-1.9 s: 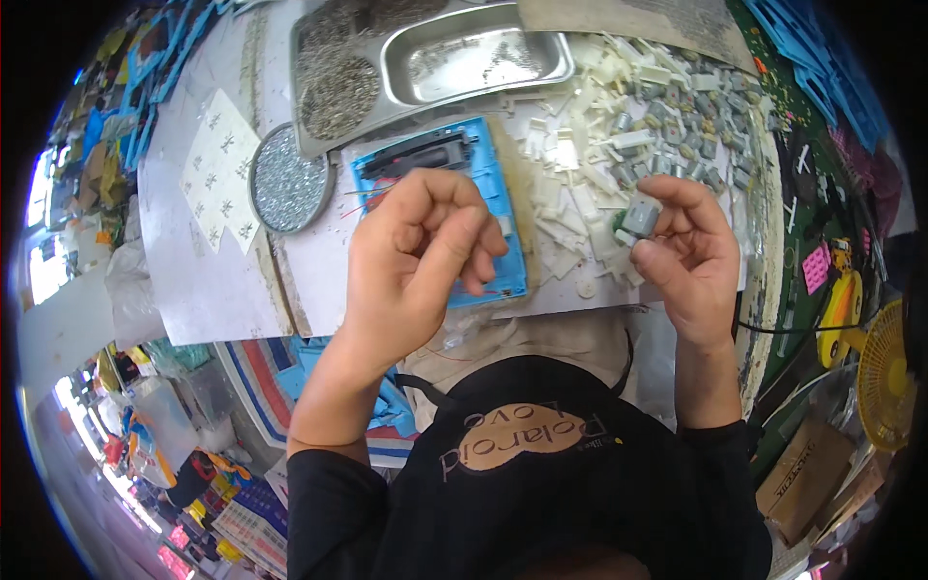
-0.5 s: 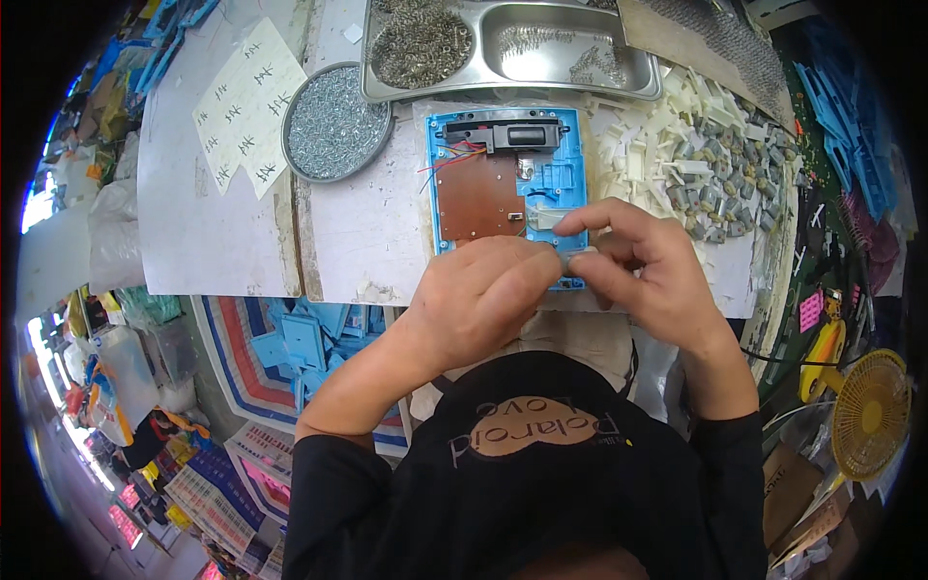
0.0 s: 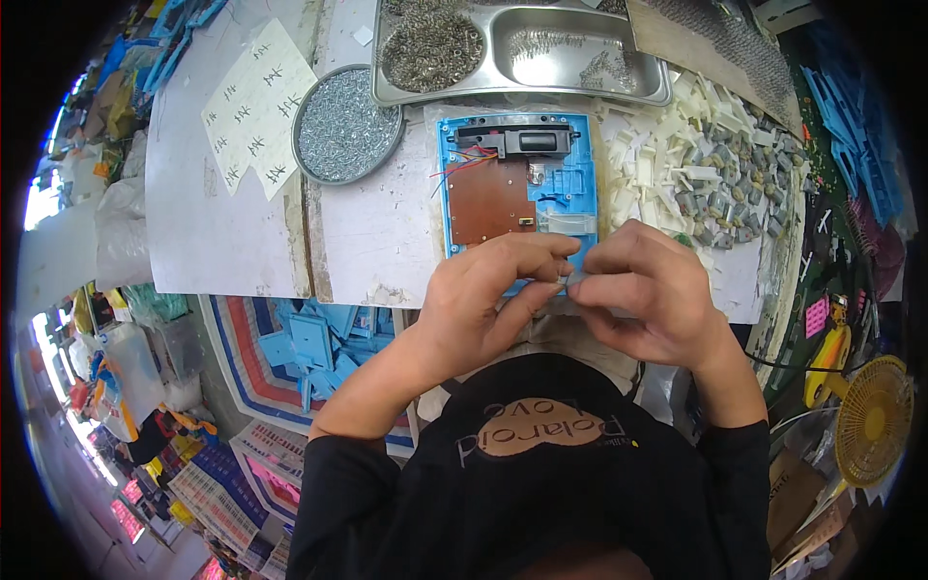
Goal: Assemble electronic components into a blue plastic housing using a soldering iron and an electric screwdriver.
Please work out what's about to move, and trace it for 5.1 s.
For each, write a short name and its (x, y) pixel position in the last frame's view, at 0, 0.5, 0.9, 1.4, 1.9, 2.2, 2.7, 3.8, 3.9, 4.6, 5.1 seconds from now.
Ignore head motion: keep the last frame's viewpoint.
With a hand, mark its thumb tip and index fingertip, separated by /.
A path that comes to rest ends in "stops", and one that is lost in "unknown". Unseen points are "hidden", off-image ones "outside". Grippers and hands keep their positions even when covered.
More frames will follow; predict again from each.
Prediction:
small silver motor: hidden hidden (661, 211) (572, 182) hidden hidden hidden hidden hidden (577, 181) (577, 181)
black-handled soldering iron: hidden hidden hidden hidden hidden hidden hidden hidden hidden (862, 299) (724, 276)
left hand: (545, 283)/(550, 269) (547, 282)/(544, 268) (553, 188)/(555, 167) (502, 219)/(505, 207) (504, 221)/(507, 209) (494, 202)/(490, 193) (465, 170)/(451, 126) (550, 177)/(546, 161) (548, 176)/(545, 161) (545, 192)/(543, 181) (554, 195)/(553, 187)
right hand: (592, 305)/(579, 288) (601, 290)/(589, 269) (657, 231)/(669, 198) (584, 193)/(588, 169) (526, 187)/(517, 171) (513, 180)/(510, 164) (511, 169)/(513, 153) (653, 181)/(662, 174) (687, 188)/(698, 181) (876, 300)/(873, 281) (720, 292)/(737, 262)

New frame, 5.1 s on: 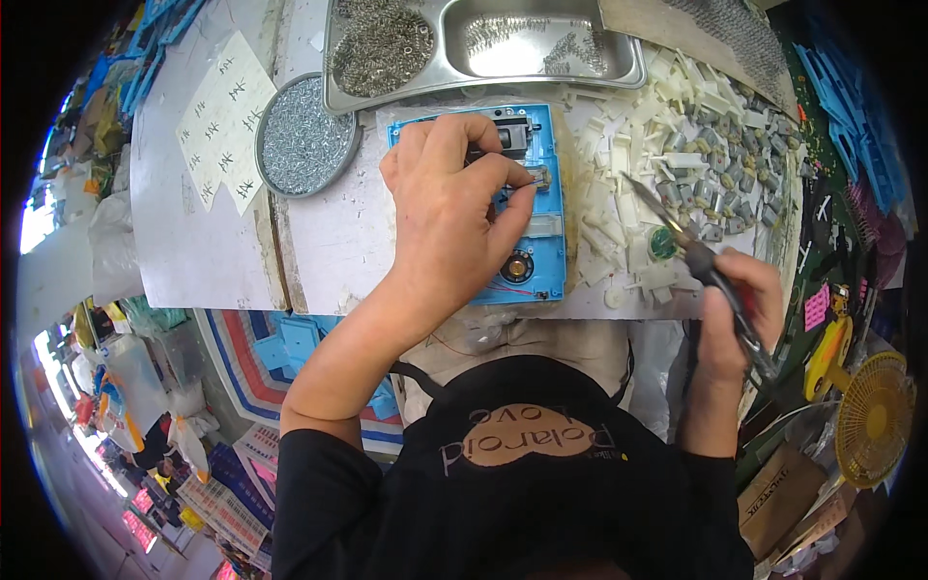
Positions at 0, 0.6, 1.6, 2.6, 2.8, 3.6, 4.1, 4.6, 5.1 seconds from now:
black-handled soldering iron: (710, 275) (660, 263) (653, 267) (673, 264) (669, 266) (644, 280) (644, 280) (658, 280) (658, 280)
right hand: (707, 294)/(726, 259) (637, 265)/(653, 232) (631, 274)/(648, 241) (654, 273)/(674, 240) (652, 276)/(672, 244) (627, 286)/(643, 257) (626, 287)/(643, 255) (641, 289)/(661, 257) (643, 289)/(662, 257)

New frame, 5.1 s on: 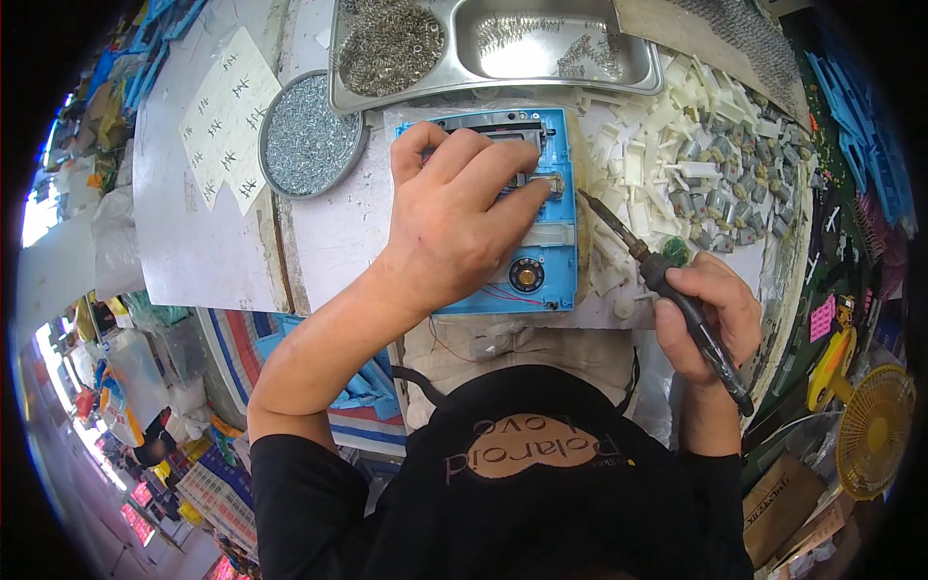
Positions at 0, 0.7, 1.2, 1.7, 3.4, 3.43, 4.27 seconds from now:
black-handled soldering iron: (671, 293) (698, 277) (690, 260) (513, 138) (577, 156) (570, 154) (558, 162)
left hand: (517, 204)/(545, 186) (367, 182)/(347, 134) (478, 180)/(490, 158) (484, 167)/(485, 143) (486, 177)/(485, 163) (487, 176)/(486, 161) (475, 177)/(468, 172)
right hand: (655, 301)/(676, 270) (686, 290)/(706, 258) (677, 274)/(703, 230) (478, 176)/(459, 100) (514, 189)/(532, 96) (512, 189)/(527, 98) (530, 182)/(521, 111)

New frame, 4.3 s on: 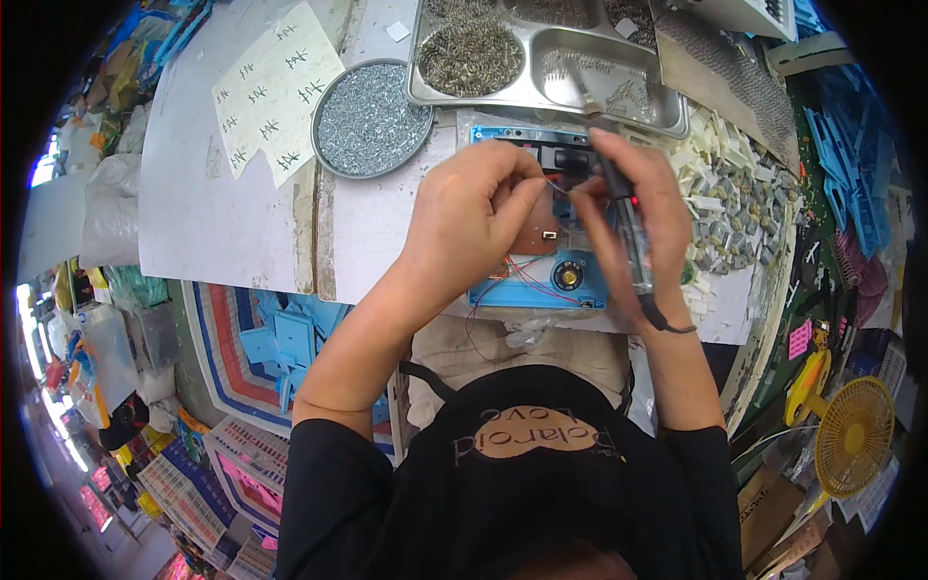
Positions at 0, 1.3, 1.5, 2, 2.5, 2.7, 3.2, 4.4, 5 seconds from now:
black-handled soldering iron: (615, 181) (641, 264) (643, 266) (651, 268) (639, 261) (640, 260) (645, 262) (696, 273) (630, 202)
left hand: (536, 185)/(529, 179) (539, 188)/(527, 182) (539, 189)/(527, 183) (535, 184)/(527, 179) (538, 183)/(529, 177) (537, 181)/(529, 175) (535, 180)/(528, 175) (558, 216)/(557, 194) (566, 232)/(562, 225)
right hand: (583, 196)/(598, 136) (616, 264)/(630, 238) (621, 267)/(633, 245) (629, 266)/(642, 236) (619, 254)/(628, 225) (620, 255)/(630, 226) (624, 258)/(636, 229) (681, 283)/(705, 256) (604, 229)/(617, 167)

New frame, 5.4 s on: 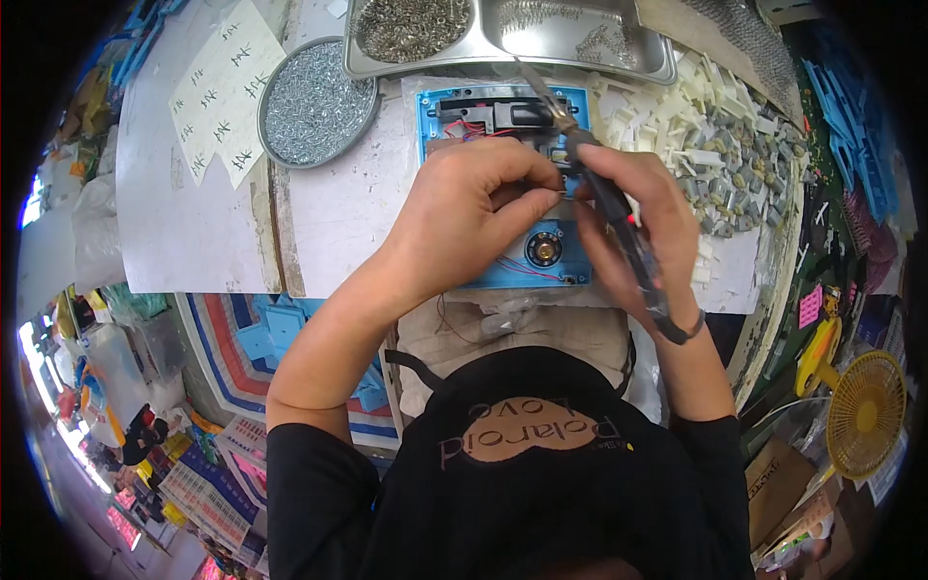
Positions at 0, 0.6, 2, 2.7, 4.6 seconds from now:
black-handled soldering iron: (602, 181) (670, 298) (671, 297) (666, 296) hidden
left hand: (541, 201)/(539, 194) (522, 230)/(534, 219) (520, 238)/(540, 225) (523, 246)/(530, 236) (522, 218)/(543, 184)
right hand: (594, 202)/(599, 146) (653, 307)/(656, 277) (659, 307)/(664, 276) (648, 302)/(651, 271) (569, 160)/(603, 161)

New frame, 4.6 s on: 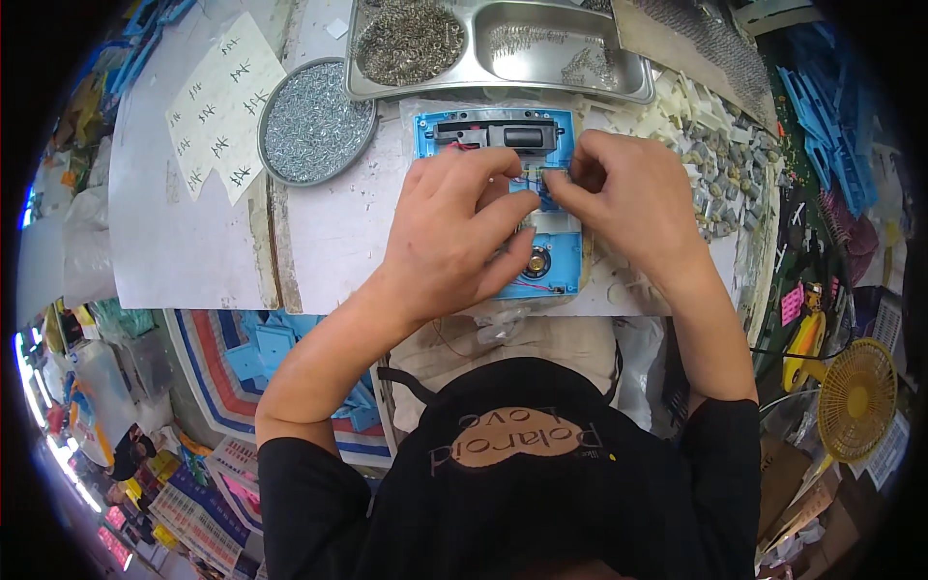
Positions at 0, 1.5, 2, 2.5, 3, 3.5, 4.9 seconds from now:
blue plastic cover panel: hidden hidden hidden hidden (189, 136) (297, 132) (498, 197)
left hand: (513, 232)/(533, 200) (527, 170)/(539, 136) (531, 152)/(535, 118) (528, 207)/(542, 137) (282, 159)/(276, 126) (343, 193)/(329, 142) (444, 253)/(423, 196)

